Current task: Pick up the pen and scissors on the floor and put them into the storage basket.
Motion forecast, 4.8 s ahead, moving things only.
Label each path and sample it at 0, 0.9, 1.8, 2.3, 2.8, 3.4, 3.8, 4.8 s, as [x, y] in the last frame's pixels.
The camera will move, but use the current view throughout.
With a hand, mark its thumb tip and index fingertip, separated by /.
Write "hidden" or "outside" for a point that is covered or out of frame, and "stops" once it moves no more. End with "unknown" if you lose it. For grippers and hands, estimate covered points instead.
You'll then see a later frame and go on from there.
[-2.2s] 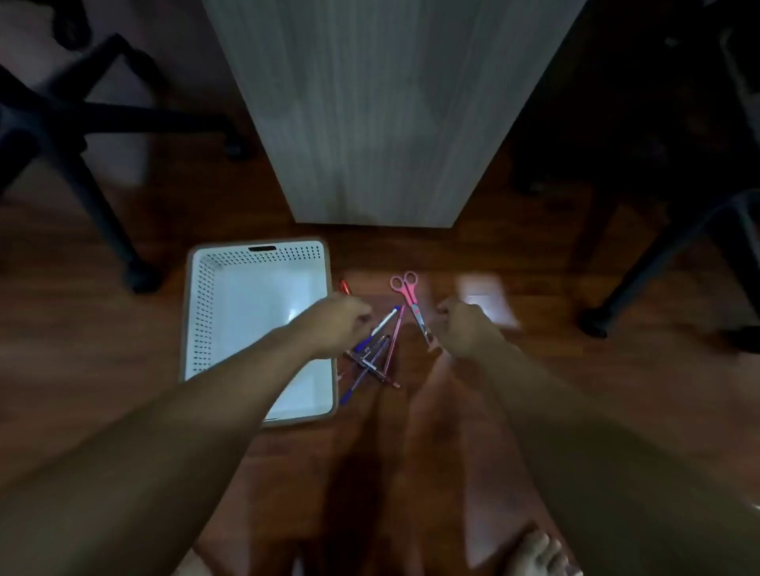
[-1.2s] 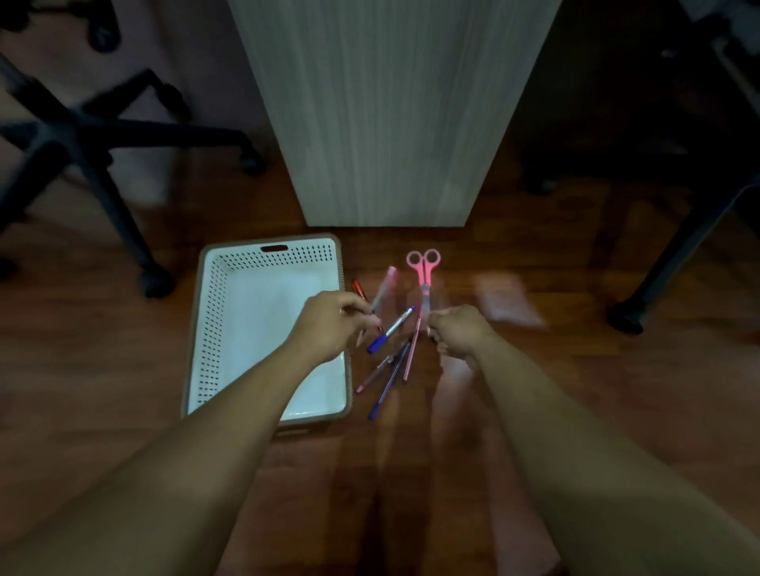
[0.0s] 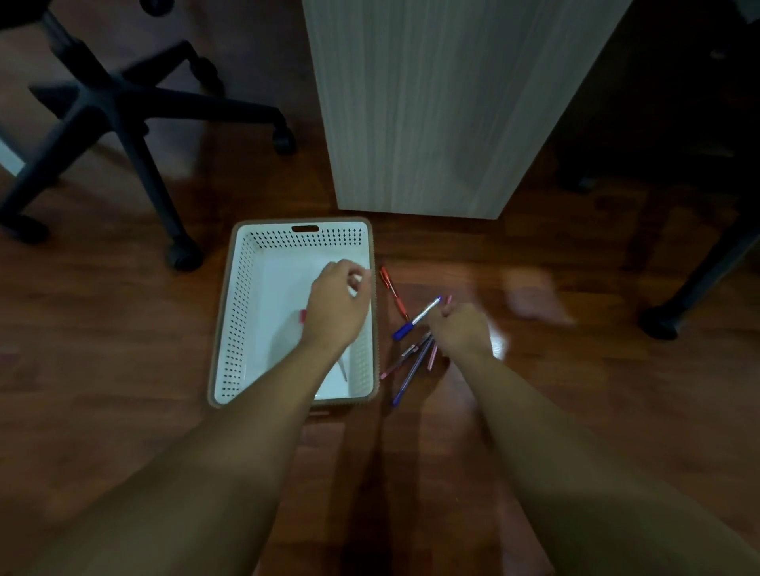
slim clear pinkish pen: [401, 359] [424, 343] [315, 281] [297, 330] [301, 338] [306, 349] stops
solid pink pen: [439, 334] [445, 328] [344, 280] [323, 320] [312, 332] stops
white pen with blue cap: [417, 318] [417, 318] [417, 318] [417, 318] [417, 318] [424, 320] [437, 281] [339, 312]
dark blue striped pen: [412, 371] [412, 371] [412, 371] [412, 371] [412, 371] [443, 366] [462, 328] [316, 340]
left hand: [365, 272]/[364, 276] [413, 357]/[406, 349] [319, 293]/[310, 295] [302, 340]/[291, 358] [382, 256]/[378, 256] [415, 345]/[406, 325] [435, 311]/[424, 310] [274, 290]/[276, 294]
right hand: [434, 308]/[433, 328] [430, 352]/[448, 360] [337, 306]/[360, 312] [320, 346]/[337, 348] [408, 298]/[416, 312] [443, 350]/[468, 349] [447, 312]/[466, 323] [356, 252]/[360, 265]

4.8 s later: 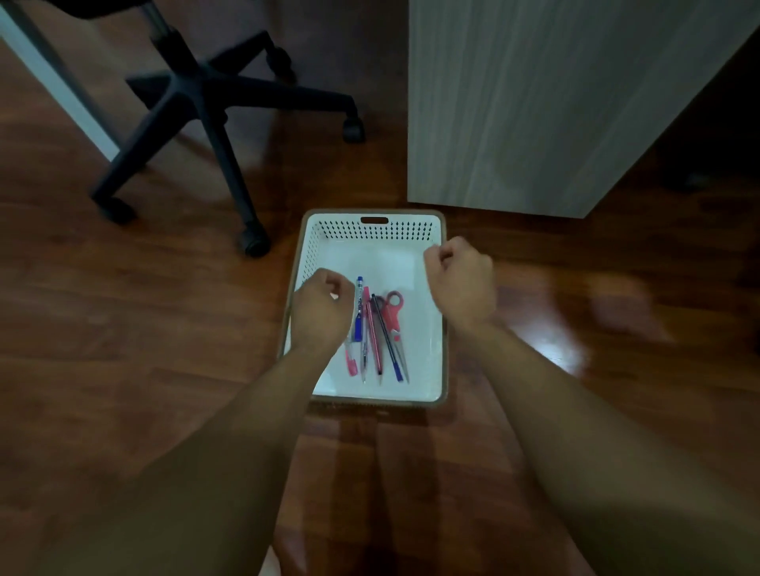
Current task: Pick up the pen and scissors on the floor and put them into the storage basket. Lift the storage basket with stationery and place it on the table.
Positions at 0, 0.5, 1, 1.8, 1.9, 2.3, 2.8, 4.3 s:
white storage basket with brown rim: [368, 306] [371, 308] [386, 307] [427, 309] [426, 308] [425, 308] [428, 297] hidden
red pen: [465, 291] [463, 293] [490, 222] [411, 312] [419, 296] stops
left hand: [344, 281]/[344, 285] [304, 300]/[290, 281] [312, 318]/[306, 296] [351, 313]/[342, 295] [354, 317]/[342, 295] [355, 304]/[344, 296] [366, 285]/[369, 307] unknown
right hand: [433, 246]/[434, 260] [469, 314]/[475, 321] [482, 256]/[486, 258] [412, 335]/[429, 335] [422, 306]/[433, 311] [479, 300]/[499, 265] [498, 292]/[489, 281] unknown

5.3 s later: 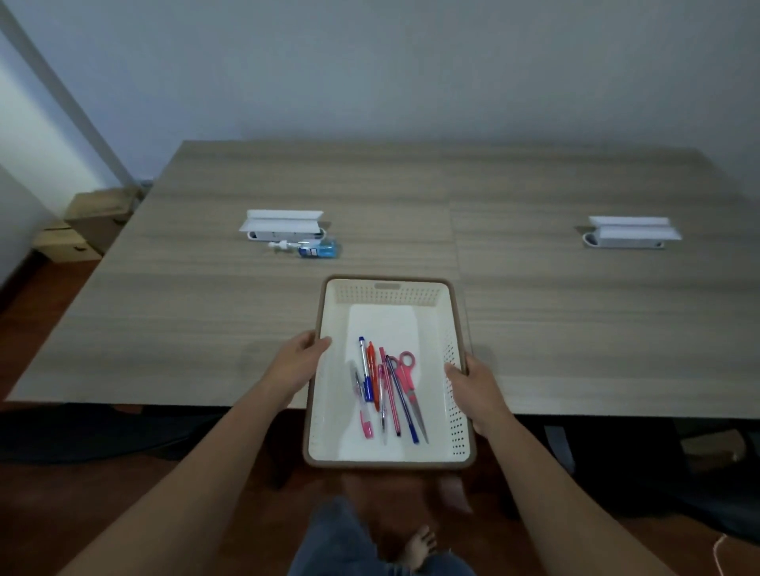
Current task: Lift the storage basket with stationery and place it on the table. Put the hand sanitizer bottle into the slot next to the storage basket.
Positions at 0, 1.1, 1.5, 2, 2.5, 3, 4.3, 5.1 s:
white storage basket with brown rim: [388, 371] [382, 265] [397, 259] [396, 255] stops
left hand: [328, 339]/[335, 338] [311, 259]/[315, 255] [337, 272]/[339, 268] [342, 270]/[344, 269] [298, 249]/[305, 255] [277, 239]/[284, 241] [296, 245]/[299, 246] [339, 264]/[343, 264]
right hand: [447, 367]/[439, 354] [433, 268]/[440, 278] [442, 254]/[443, 254] [433, 249]/[439, 250] [393, 233]/[402, 225] [310, 245]/[318, 232] [414, 236]/[422, 232] [444, 282]/[447, 287]

